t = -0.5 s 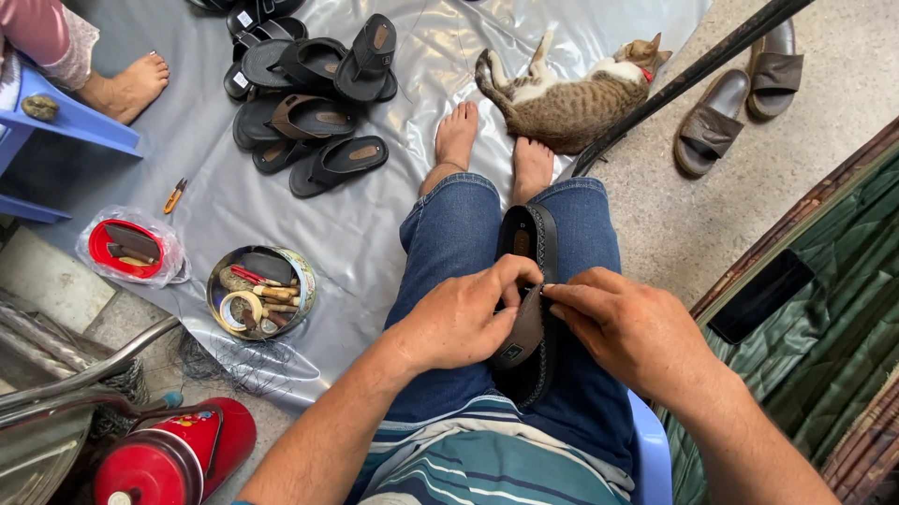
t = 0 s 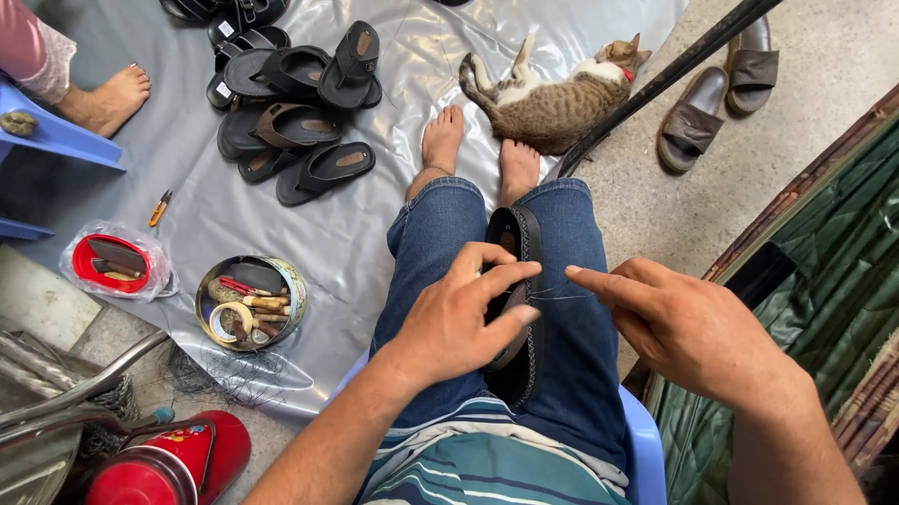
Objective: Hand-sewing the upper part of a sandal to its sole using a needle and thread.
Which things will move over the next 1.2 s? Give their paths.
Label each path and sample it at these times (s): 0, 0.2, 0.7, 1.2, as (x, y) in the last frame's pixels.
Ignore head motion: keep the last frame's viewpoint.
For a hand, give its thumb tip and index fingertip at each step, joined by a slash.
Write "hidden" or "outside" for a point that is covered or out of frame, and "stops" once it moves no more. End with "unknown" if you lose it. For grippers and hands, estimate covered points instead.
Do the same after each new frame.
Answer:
metal sewing awl needle: (551, 300) (560, 303) (585, 312) (552, 293)
left hand: (530, 316)/(535, 268) (545, 308)/(542, 294) (535, 305)/(542, 285) (532, 325)/(532, 315)
right hand: (612, 316)/(569, 271) (609, 318)/(566, 272) (548, 315)/(542, 317) (553, 313)/(566, 303)

